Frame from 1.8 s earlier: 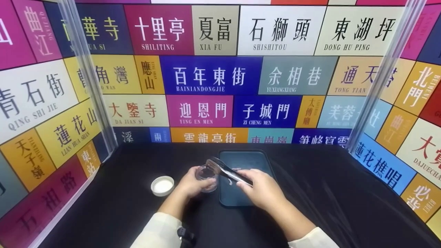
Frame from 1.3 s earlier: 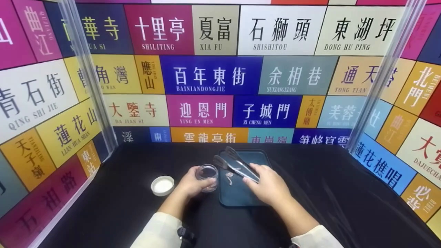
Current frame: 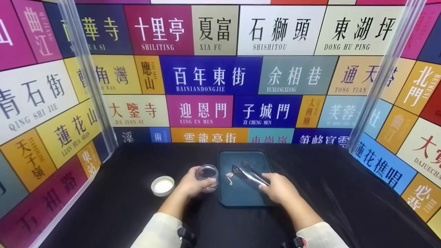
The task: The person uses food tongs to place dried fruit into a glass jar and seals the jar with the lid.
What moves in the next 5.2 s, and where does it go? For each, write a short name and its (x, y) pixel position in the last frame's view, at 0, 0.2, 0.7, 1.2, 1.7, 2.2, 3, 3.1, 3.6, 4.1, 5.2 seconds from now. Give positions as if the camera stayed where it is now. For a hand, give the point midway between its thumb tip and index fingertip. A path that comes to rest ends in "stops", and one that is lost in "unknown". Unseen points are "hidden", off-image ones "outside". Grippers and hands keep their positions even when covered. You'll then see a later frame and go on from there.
metal food tongs: (252, 175) (252, 175) (251, 176) (252, 175) (249, 170) (246, 166) (234, 168) (233, 168) (228, 172) (227, 172) (238, 167)
pale dried fruit strip: hidden hidden hidden (233, 167) (230, 161) (226, 156) (212, 158) (211, 159) (204, 163) (202, 164) hidden
right hand: (265, 177) (265, 177) (264, 178) (265, 176) (262, 172) (260, 167) (249, 170) (248, 170) (242, 173) (241, 173) (253, 168)

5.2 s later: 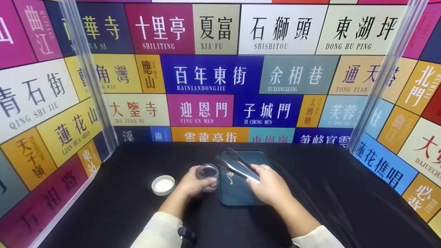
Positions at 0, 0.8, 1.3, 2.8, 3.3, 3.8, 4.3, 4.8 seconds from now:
metal food tongs: (239, 167) (247, 173) (247, 176) (247, 176) (246, 172) (245, 169) (240, 167) (233, 169)
pale dried fruit strip: (230, 174) (230, 174) hidden (231, 171) (230, 166) (229, 161) (224, 160) (216, 162)
right hand: (253, 168) (262, 174) (261, 177) (259, 177) (258, 174) (259, 170) (253, 170) (247, 171)

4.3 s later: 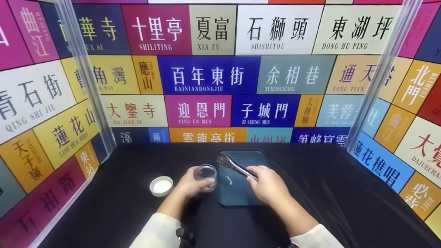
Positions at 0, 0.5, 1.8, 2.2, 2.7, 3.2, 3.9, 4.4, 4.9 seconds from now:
metal food tongs: (238, 167) (231, 169) (228, 171) (241, 168) (245, 177) (247, 178) (252, 177) (252, 175) (250, 171)
pale dried fruit strip: (229, 180) (229, 180) (229, 180) (229, 180) (229, 180) (232, 177) (235, 173) (235, 170) (231, 164)
right hand: (251, 170) (245, 171) (242, 172) (255, 170) (259, 177) (262, 180) (265, 177) (264, 176) (261, 173)

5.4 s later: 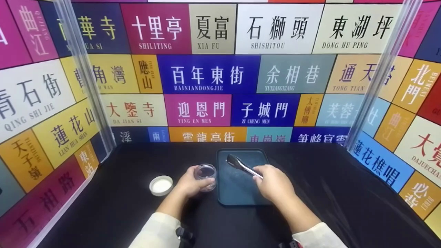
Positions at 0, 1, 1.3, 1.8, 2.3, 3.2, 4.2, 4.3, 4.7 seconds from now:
metal food tongs: (245, 168) (231, 171) (227, 172) (227, 170) (232, 166) (272, 158) (307, 167) (308, 168) (309, 170)
pale dried fruit strip: (227, 161) (210, 164) (203, 165) hidden hidden hidden hidden hidden hidden
right hand: (258, 170) (244, 172) (240, 173) (240, 172) (246, 167) (284, 160) (318, 170) (319, 171) (320, 174)

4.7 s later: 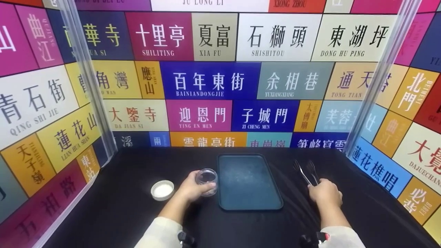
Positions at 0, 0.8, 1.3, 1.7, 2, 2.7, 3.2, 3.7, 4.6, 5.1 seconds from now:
metal food tongs: (309, 176) (314, 183) stops
white jar lid: (163, 190) (163, 190) (163, 190) (163, 190) (163, 190) (163, 190) (163, 190) (166, 191) (177, 177) (179, 169)
left hand: (212, 175) (212, 176) (212, 177) (210, 177) (209, 177) (202, 174) (179, 164) (174, 176) (182, 174) (185, 167)
right hand: (320, 179) (289, 163) (254, 170) (232, 173) (220, 175) (212, 176) stops

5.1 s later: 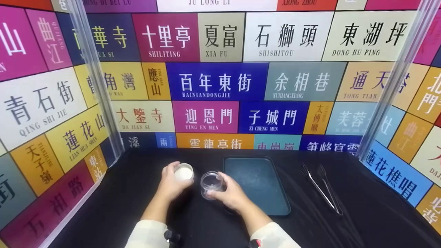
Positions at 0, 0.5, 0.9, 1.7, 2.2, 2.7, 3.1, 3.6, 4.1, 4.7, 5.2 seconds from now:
small glass jar: (212, 185) (212, 185) (212, 184) (216, 177) (217, 178) stops
white jar lid: (183, 173) (184, 174) (186, 172) (193, 167) (204, 166) (208, 170) (209, 171) stops
left hand: (190, 169) (190, 168) (191, 168) (197, 163) (209, 161) (213, 166) stops
right hand: (218, 179) (217, 179) (217, 178) (220, 170) (217, 170) (216, 172) (216, 173) stops

